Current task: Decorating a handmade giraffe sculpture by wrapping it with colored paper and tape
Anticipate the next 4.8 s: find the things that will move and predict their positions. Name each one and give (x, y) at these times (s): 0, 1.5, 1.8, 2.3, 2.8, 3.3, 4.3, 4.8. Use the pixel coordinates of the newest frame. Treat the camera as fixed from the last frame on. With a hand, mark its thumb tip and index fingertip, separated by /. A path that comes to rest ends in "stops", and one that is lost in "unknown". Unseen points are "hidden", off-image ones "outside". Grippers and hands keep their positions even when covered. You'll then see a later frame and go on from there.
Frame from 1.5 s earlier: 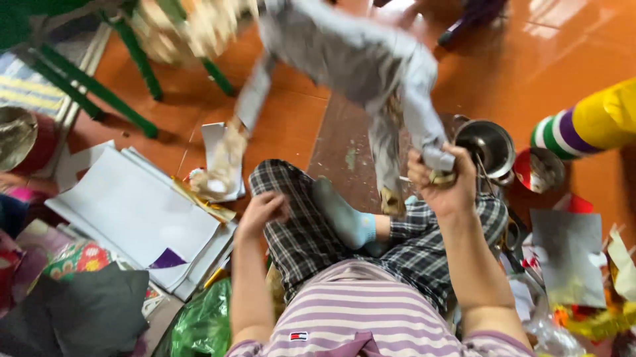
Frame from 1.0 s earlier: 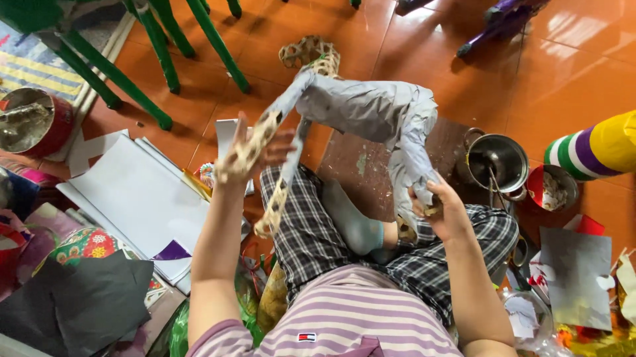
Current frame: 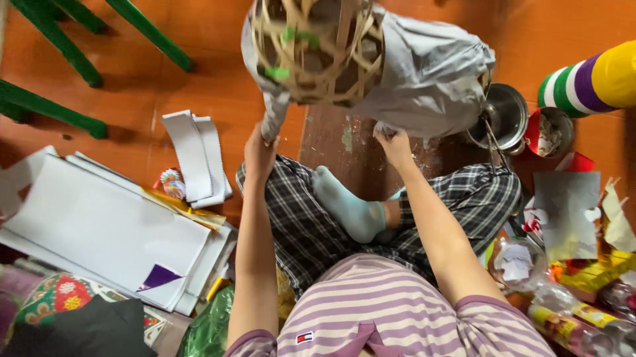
paper-covered bamboo giraffe sculpture: (397, 74) (392, 67) (367, 31) (306, 57) (309, 56) (296, 50) (321, 51) (321, 51)
purple and white zigzag-edged paper strip: (187, 157) (187, 157) (187, 157) (187, 157) (187, 157) (187, 157) (187, 157) (142, 162)
left hand: (281, 138)/(271, 128) (276, 135)/(271, 121) (227, 144)/(215, 132) (249, 139)/(252, 138) (233, 183)/(224, 184) (213, 171)/(212, 176) (205, 183)/(175, 186) (145, 204)/(128, 208)
right hand: (376, 130)/(383, 131) (381, 133)/(388, 121) (366, 156)/(371, 136) (357, 146)/(357, 137) (349, 146)/(351, 141) (353, 136)/(346, 143) (377, 174)/(371, 170) (377, 174)/(370, 170)

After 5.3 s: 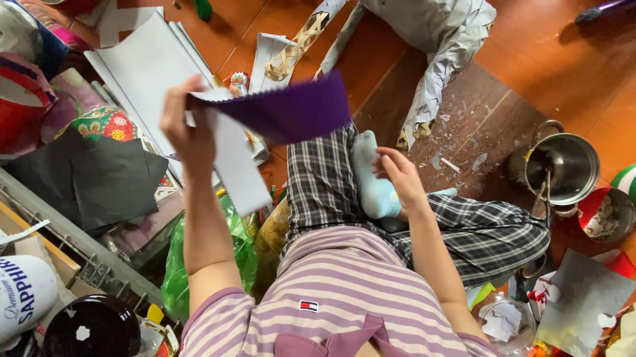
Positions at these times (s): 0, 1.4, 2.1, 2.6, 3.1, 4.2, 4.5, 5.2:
purple and white zigzag-edged paper strip: (278, 109) outside (468, 342) (416, 225) stops
purple and white zigzag-edged paper strip: (238, 164) outside (469, 342) (421, 237) (421, 237) (421, 237) (421, 237) hidden
black paper sheet: (114, 183) (114, 183) (114, 183) (114, 183) (114, 183) (210, 123) (358, 172) (398, 153)
left hand: (192, 97)/(202, 80) (421, 261)/(456, 251) (416, 225)/(416, 234) (330, 162)/(335, 156) (152, 213)/(153, 214) (236, 166)/(234, 168) (361, 229)/(358, 218) (389, 129)/(389, 135)
right hand: (388, 157)/(380, 149) outside outside (557, 229)/(550, 231) (461, 185)/(472, 191) (431, 180)/(428, 172) (367, 194)/(374, 179) (435, 149)/(429, 146)

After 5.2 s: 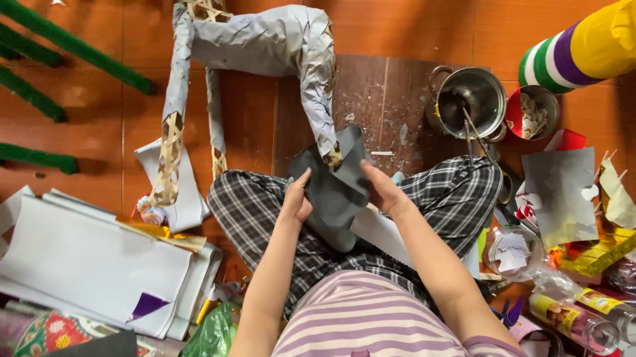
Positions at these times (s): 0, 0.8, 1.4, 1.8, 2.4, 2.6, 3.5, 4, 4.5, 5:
paper-covered bamboo giraffe sculpture: (253, 45) (253, 45) (253, 45) (253, 50) (251, 62) (254, 61) (253, 65) (254, 63) (250, 68) (245, 61)
purple and white zigzag-edged paper strip: (383, 236) (383, 236) (383, 236) (383, 236) (383, 236) (383, 236) (383, 236) (383, 236) (383, 236) (400, 237)
black paper sheet: (333, 183) (339, 157) (324, 152) (313, 154) (326, 160) (328, 161) (329, 150) (319, 161) (317, 162) (315, 163)
left hand: (311, 168)/(315, 168) (306, 157)/(319, 158) (327, 156)/(321, 154) (317, 147)/(312, 148) (318, 141)/(288, 128) (322, 139)/(292, 125) (326, 140)/(312, 133) (316, 137)/(304, 132) (320, 136)/(317, 141) (319, 137)/(317, 148)
right hand: (359, 164)/(354, 159) (350, 188)/(340, 169) (327, 138)/(333, 138) (318, 127)/(329, 119) (312, 139)/(315, 128) (315, 142)/(316, 129) (321, 155)/(330, 152) (322, 148)/(325, 141) (336, 157)/(331, 149) (390, 228)/(395, 220)

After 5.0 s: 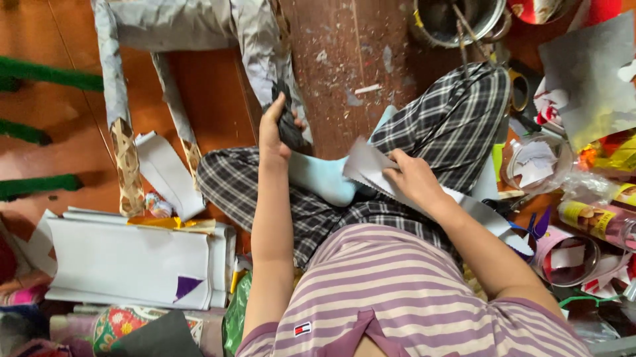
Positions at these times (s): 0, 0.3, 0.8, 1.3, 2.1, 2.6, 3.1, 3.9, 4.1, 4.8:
paper-covered bamboo giraffe sculpture: (184, 25) (191, 12) (190, 12) (189, 9) (197, 16) (195, 32) (209, 29) stops
purple and white zigzag-edged paper strip: (397, 180) (397, 174) (397, 174) (475, 117) (409, 102) (408, 134) (388, 144) (366, 92) (361, 67) (359, 66)
black paper sheet: (288, 124) (293, 126) (293, 128) (292, 126) (296, 124) (286, 126) (281, 139) (300, 141) (306, 142) (306, 142)
left hand: (284, 93)/(288, 105) (290, 101)/(291, 111) (292, 103)/(293, 113) (288, 103)/(286, 104) (292, 101)/(288, 101) (282, 103)/(252, 91) (256, 120)/(256, 113) (270, 128)/(274, 127) (267, 129)/(275, 134) (276, 126)/(280, 124)
right hand: (385, 173)/(390, 163) (392, 148)/(394, 144) (388, 142)/(387, 143) outside (370, 49)/(356, 27) (309, 125)/(303, 107) (291, 133)/(274, 123) (326, 124)/(326, 130) (316, 108)/(324, 105) (317, 109)/(321, 105)

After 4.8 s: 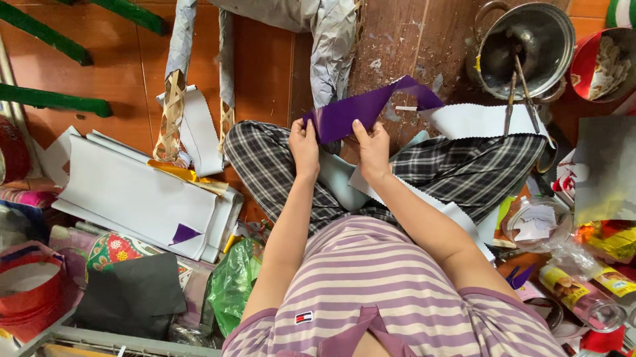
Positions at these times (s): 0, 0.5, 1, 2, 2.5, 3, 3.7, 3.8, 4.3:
paper-covered bamboo giraffe sculpture: (273, 14) (273, 14) (273, 14) (286, 20) (291, 23) (289, 25) (290, 19) stops
purple and white zigzag-edged paper strip: (402, 91) (399, 93) (400, 94) (378, 126) (258, 85) (373, 92) (379, 78) (383, 77) (362, 67)
left hand: (308, 121)/(312, 120) (306, 125)/(307, 111) (350, 124)/(330, 106) (312, 117)/(313, 102) (249, 81)/(209, 72) (339, 106)/(326, 89) (351, 104)/(335, 94) (351, 104)/(335, 93) (352, 108)/(325, 85)
right hand: (351, 119)/(355, 116) (355, 122)/(359, 121) (357, 123)/(360, 126) (315, 110)/(324, 112) (316, 117)/(337, 79) (350, 96)/(354, 100) (363, 78)/(353, 92) (374, 87)/(362, 99) (319, 98)/(334, 90)

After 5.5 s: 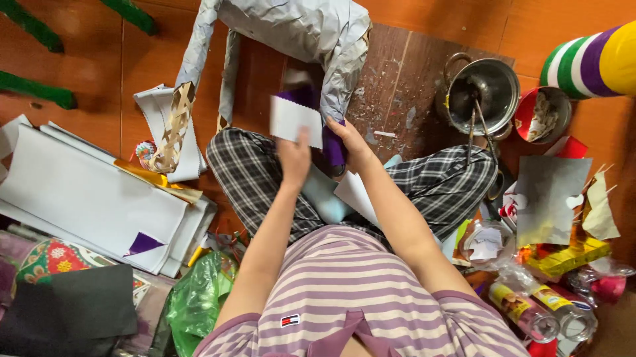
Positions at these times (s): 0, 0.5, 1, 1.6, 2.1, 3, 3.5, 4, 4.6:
paper-covered bamboo giraffe sculpture: (288, 25) (287, 32) (287, 26) (292, 23) (290, 24) (283, 25) (289, 23) (330, 27) (315, 28)
purple and white zigzag-edged paper strip: (300, 117) (415, 106) (379, 121) (320, 136) (356, 113) (321, 133) (325, 127) (352, 143) (344, 146)
black paper sheet: (336, 171) hidden hidden (327, 173) (325, 174) (320, 175) (322, 175) (348, 175) (340, 173)
thin wooden glue stick: (484, 127) (484, 127) (484, 127) (484, 127) (484, 127) (484, 127) (484, 127) (486, 113) (460, 117)
left hand: (306, 128)/(304, 120) (362, 130)/(356, 99) (345, 135)/(321, 113) (318, 116)/(283, 92) (362, 126)/(350, 88) (338, 127)/(310, 99) (319, 92)/(293, 58) (353, 102)/(345, 70) (349, 97)/(355, 76)
right hand: (321, 119)/(324, 111) (339, 129)/(350, 126) (353, 135)/(348, 148) (315, 120)/(319, 118) (338, 116)/(343, 116) (315, 96)/(320, 103) (339, 87)/(323, 93) (475, 138)/(488, 128) (455, 149)/(454, 141)

